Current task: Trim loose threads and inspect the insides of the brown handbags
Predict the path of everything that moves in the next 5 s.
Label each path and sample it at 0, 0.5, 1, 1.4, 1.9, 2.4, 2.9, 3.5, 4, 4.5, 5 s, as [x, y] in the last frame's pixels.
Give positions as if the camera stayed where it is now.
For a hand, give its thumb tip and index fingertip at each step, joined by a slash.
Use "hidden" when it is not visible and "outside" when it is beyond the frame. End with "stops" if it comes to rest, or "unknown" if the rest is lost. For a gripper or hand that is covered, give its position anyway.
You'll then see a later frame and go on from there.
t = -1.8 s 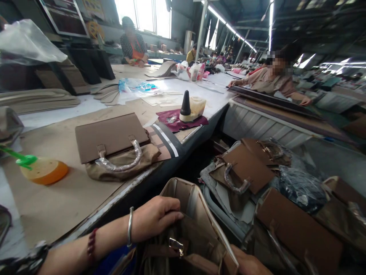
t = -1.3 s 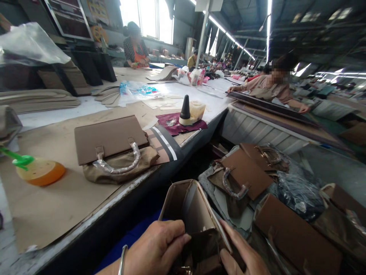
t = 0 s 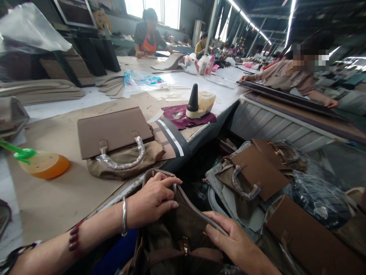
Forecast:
brown handbag: [178, 235] [183, 240] [179, 238] [178, 239] [178, 240] [174, 242] [183, 229] [184, 241] [188, 238] [188, 238] [183, 236]
left hand: [174, 207]/[165, 215] [180, 212]/[173, 219] [178, 207]/[172, 214] [178, 207]/[173, 213] [176, 209]/[170, 214] [172, 207]/[168, 211] [172, 198]/[170, 205] [174, 203]/[166, 210] [180, 196]/[172, 204] [179, 195]/[171, 204] [175, 204]/[171, 206]
right hand: [204, 232]/[192, 220] [205, 233]/[202, 238] [198, 232]/[199, 241] [197, 235]/[198, 243] [196, 233]/[200, 246] [196, 236]/[197, 248] [197, 221]/[193, 228] [200, 219]/[193, 220] [201, 218]/[196, 216] [196, 212]/[193, 216] [190, 204]/[187, 209]

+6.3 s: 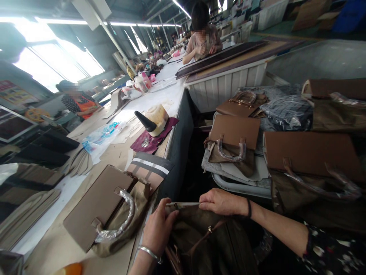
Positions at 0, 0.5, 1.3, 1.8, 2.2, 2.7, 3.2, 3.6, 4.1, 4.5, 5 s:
brown handbag: [206, 241] [204, 236] [204, 234] [197, 229] [191, 231] [186, 233] [187, 236] [188, 235] [189, 232] stops
right hand: [198, 209]/[202, 215] [197, 210]/[202, 216] [197, 209]/[202, 217] [193, 208]/[194, 209] [181, 208]/[186, 213] [176, 211]/[184, 215] [173, 213]/[177, 215] [173, 212]/[178, 214] [174, 206]/[176, 211] [174, 207]/[175, 210] [170, 208]/[176, 210]

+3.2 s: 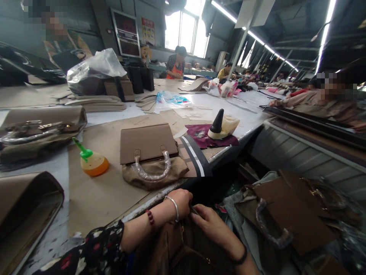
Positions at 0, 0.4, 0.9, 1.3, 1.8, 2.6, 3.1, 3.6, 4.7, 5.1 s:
brown handbag: [184, 247] [185, 249] [186, 246] [186, 244] [187, 244] [187, 246] [188, 246] [191, 245] [192, 254] [191, 252]
left hand: [183, 209]/[186, 211] [182, 209]/[186, 203] [183, 208]/[186, 206] [182, 208]/[185, 207] [183, 208]/[184, 207] [183, 208]/[185, 206] [184, 209]/[185, 207] [185, 227]/[194, 216] [184, 219]/[184, 224] [182, 218]/[181, 224]
right hand: [189, 217]/[187, 220] [191, 216]/[189, 220] [191, 211]/[186, 214] [189, 210]/[186, 213] [187, 208]/[186, 214] [191, 210]/[185, 212] [187, 207]/[188, 213] [197, 212]/[195, 221] [194, 221]/[186, 218] [194, 219]/[184, 217]

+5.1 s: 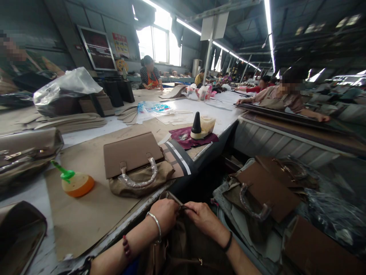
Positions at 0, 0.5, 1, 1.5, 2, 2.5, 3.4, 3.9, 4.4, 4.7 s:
brown handbag: [184, 242] [190, 242] [202, 259] [195, 245] [219, 228] [208, 274] [181, 252] [178, 247] [176, 244] [175, 243]
left hand: [173, 214]/[173, 221] [176, 214]/[182, 214] [170, 261]/[182, 233] [174, 229]/[176, 215] [190, 189]/[189, 194] [187, 240]/[184, 244] [176, 229]/[171, 233] [169, 226]/[172, 222] [167, 225]/[170, 222] [167, 225]/[169, 223]
right hand: [184, 213]/[176, 213] [187, 210]/[183, 217] [206, 212]/[206, 223] [215, 207]/[215, 219] [253, 217]/[250, 219] outside/[250, 258] [186, 241]/[190, 247] [185, 223]/[186, 228] [182, 218]/[184, 223] [180, 217]/[183, 222]

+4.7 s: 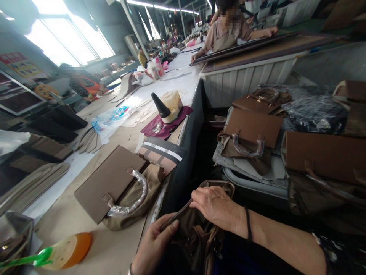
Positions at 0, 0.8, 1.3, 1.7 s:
brown handbag: [196, 231] [192, 237] [187, 229] [186, 226]
left hand: [178, 224]/[182, 218] [173, 235]/[177, 235] [183, 210]/[181, 220] [179, 211]/[178, 221]
right hand: [188, 206]/[194, 207] [179, 211]/[183, 212] [189, 203]/[187, 199] [185, 197]/[187, 197]

